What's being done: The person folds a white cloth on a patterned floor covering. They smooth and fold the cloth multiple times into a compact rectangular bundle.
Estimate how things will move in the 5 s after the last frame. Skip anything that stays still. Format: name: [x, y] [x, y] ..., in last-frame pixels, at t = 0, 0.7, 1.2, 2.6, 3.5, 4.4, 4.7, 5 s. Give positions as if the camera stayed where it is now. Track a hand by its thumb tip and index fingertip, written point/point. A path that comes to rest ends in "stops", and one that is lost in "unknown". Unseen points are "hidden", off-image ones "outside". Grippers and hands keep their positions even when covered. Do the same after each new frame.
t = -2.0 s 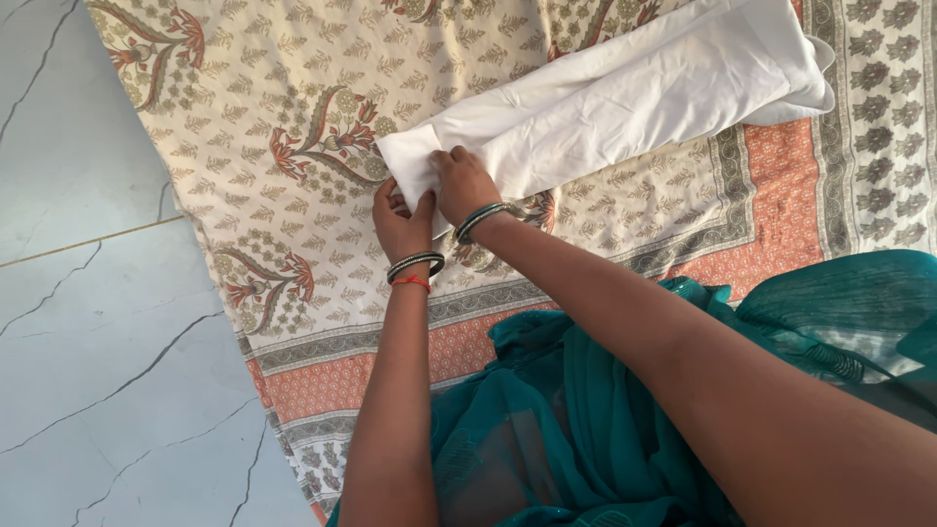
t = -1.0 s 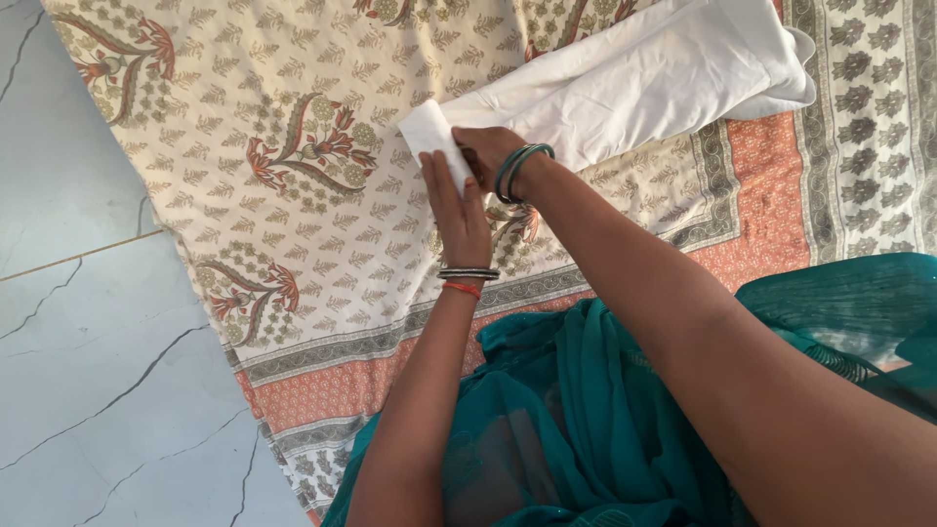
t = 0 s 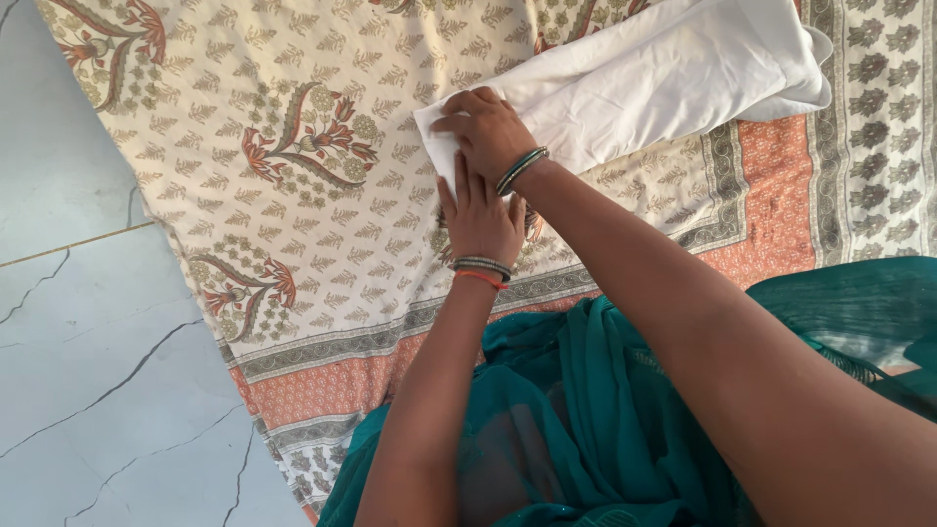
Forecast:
left hand: [521, 193]/[485, 155] [474, 198]/[457, 176] [483, 202]/[474, 174] [462, 174]/[442, 168] [466, 185]/[438, 162] [503, 215]/[514, 194] stops
right hand: [462, 136]/[436, 129] [470, 122]/[443, 111] [427, 127]/[426, 111] [432, 118]/[439, 108] [450, 85]/[447, 75] [469, 111]/[474, 95] [469, 105]/[474, 94] [467, 102]/[473, 94]

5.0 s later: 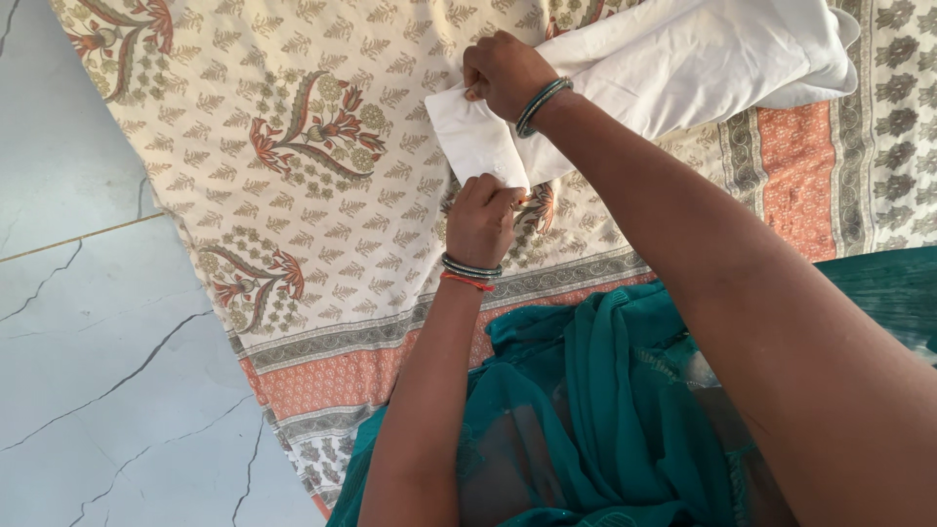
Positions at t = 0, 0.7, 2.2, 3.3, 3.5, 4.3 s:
left hand: [507, 205]/[520, 194] [522, 204]/[524, 189] [469, 177]/[444, 160] [487, 176]/[464, 169] [488, 180]/[462, 169] [483, 177]/[453, 155]
right hand: [472, 92]/[477, 83] [433, 101]/[438, 93] [434, 112]/[433, 97] [481, 99]/[467, 84] [509, 88]/[502, 88] [506, 125]/[496, 118]

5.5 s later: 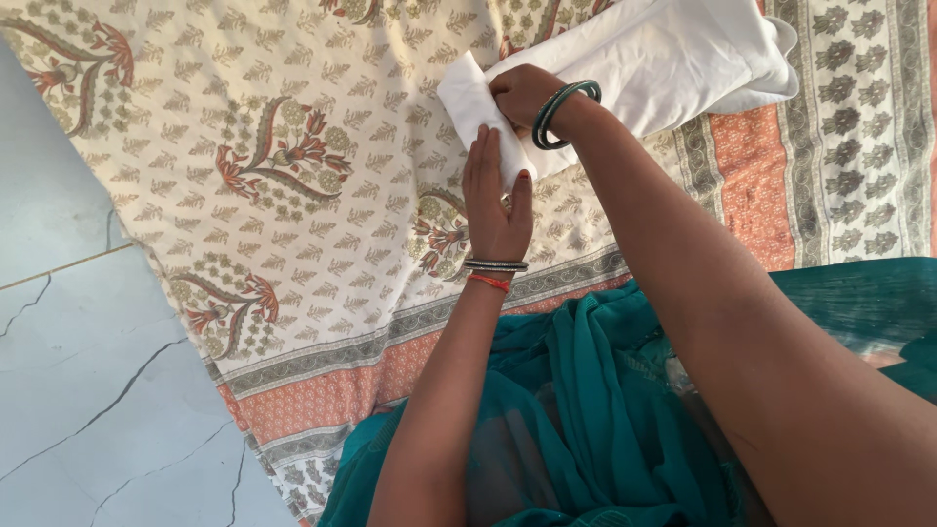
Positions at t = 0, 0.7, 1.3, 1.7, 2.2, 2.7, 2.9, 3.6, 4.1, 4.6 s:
white cloth: [627, 73] [636, 64] [627, 32] [614, 37] [617, 45] [620, 64] [616, 66] [621, 69] [619, 69] [619, 62]
left hand: [523, 175]/[494, 131] [546, 162]/[519, 118] [566, 166]/[534, 114] [560, 158]/[530, 117] [556, 163]/[534, 120] [548, 165]/[537, 132] [550, 182]/[532, 140] [552, 202]/[532, 162] [545, 210]/[533, 164] [522, 189]/[522, 156]
right hand: [497, 99]/[482, 102] [501, 80]/[508, 109] [468, 99]/[480, 75] [465, 91]/[474, 87] [476, 82]/[477, 78] [512, 122]/[480, 105] [510, 106]/[475, 86] [506, 137]/[481, 109] [508, 134]/[481, 107] [506, 128]/[478, 93]

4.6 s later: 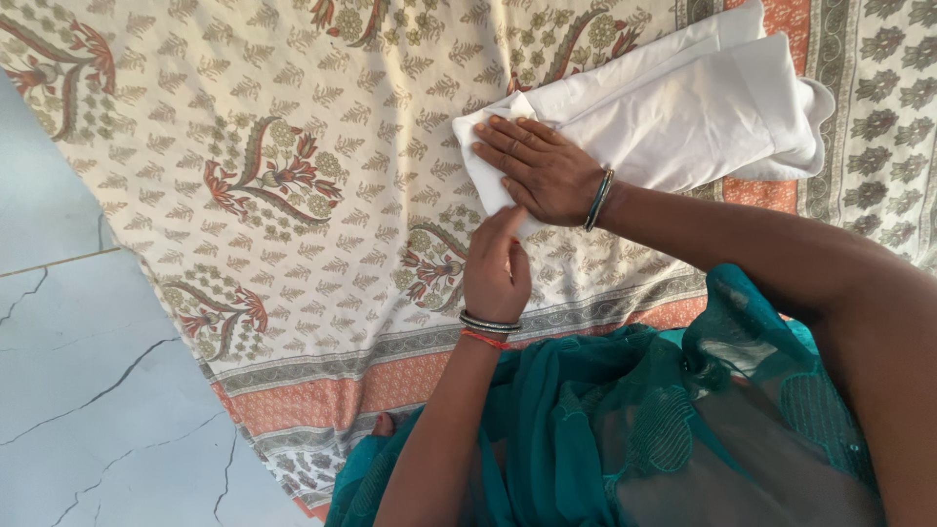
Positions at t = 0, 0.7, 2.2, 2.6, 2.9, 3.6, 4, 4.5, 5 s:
white cloth: [641, 120] [639, 130] [642, 122] [636, 124] [640, 124] [637, 119] [647, 112] [643, 106] [640, 100]
left hand: [516, 243]/[520, 208] [514, 231]/[492, 169] [520, 189]/[492, 161] [533, 197]/[496, 160] [554, 187]/[500, 148] [559, 170]/[519, 133] [583, 178]/[534, 133] [586, 212]/[573, 163] [586, 232]/[583, 181]
right hand: [504, 181]/[476, 141] [512, 202]/[511, 134] [539, 190]/[523, 149] [536, 192]/[513, 155] [524, 191]/[512, 160] [551, 170]/[535, 161] [537, 119]/[555, 90] [508, 110]/[513, 92] [501, 98]/[506, 80]

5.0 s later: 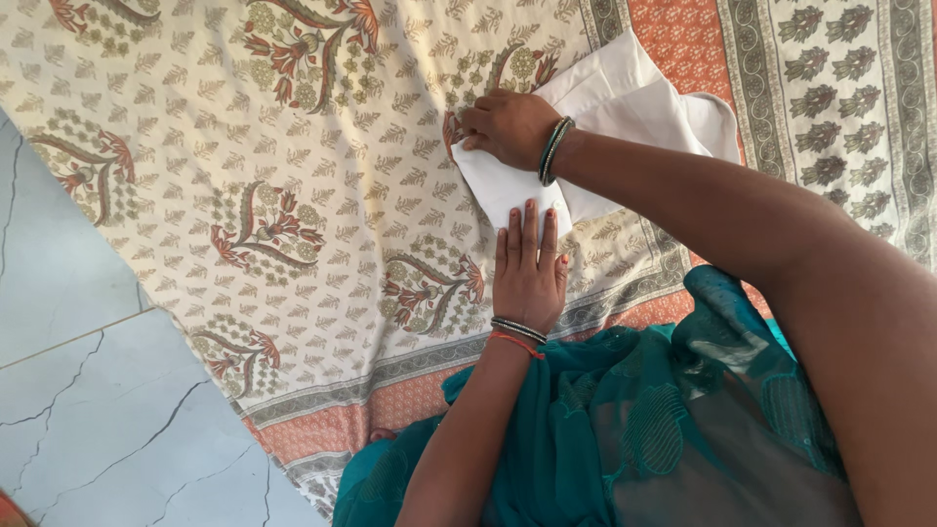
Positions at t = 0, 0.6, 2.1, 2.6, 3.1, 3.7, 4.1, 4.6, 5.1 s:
white cloth: [591, 129] [588, 138] [592, 139] [592, 141] [588, 147] [588, 147] [584, 156] [577, 168] [572, 171]
left hand: [561, 257]/[548, 210] [563, 263]/[544, 216] [564, 257]/[556, 211] [566, 263]/[553, 216] [507, 228]/[488, 210] [516, 217]/[498, 199] [527, 216]/[506, 199] [529, 233]/[485, 210] [548, 245]/[497, 212]
right hand: [467, 146]/[470, 129] [484, 202]/[456, 173] [512, 193]/[480, 174] [500, 198]/[477, 160] [522, 195]/[501, 162] [540, 192]/[528, 152] [536, 198]/[534, 162] [539, 215]/[528, 184] [541, 214]/[514, 195]

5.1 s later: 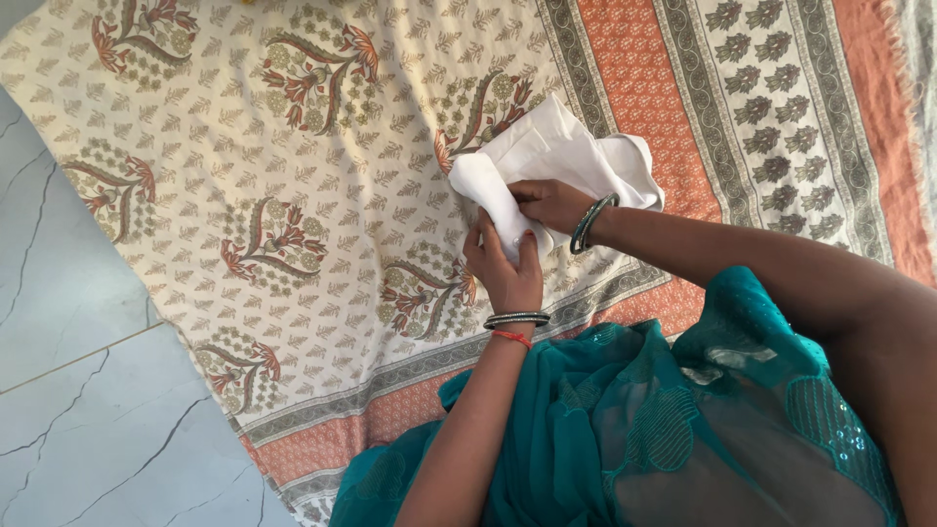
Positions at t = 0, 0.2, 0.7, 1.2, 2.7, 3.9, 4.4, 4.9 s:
white cloth: [548, 170] [546, 171] [536, 176] [524, 184] stops
left hand: [529, 235]/[482, 207] [531, 236]/[486, 209] [489, 238]/[457, 227] [489, 240]/[447, 210] [493, 244]/[473, 209] [493, 236]/[470, 204] [494, 241]/[474, 208] [500, 241]/[476, 207]
right hand: [523, 213]/[497, 197] [522, 213]/[498, 200] [523, 202]/[511, 190] [539, 151]/[535, 153] [506, 231]/[496, 198] [491, 241]/[474, 233] [487, 233]/[489, 227] [487, 217]/[475, 191]

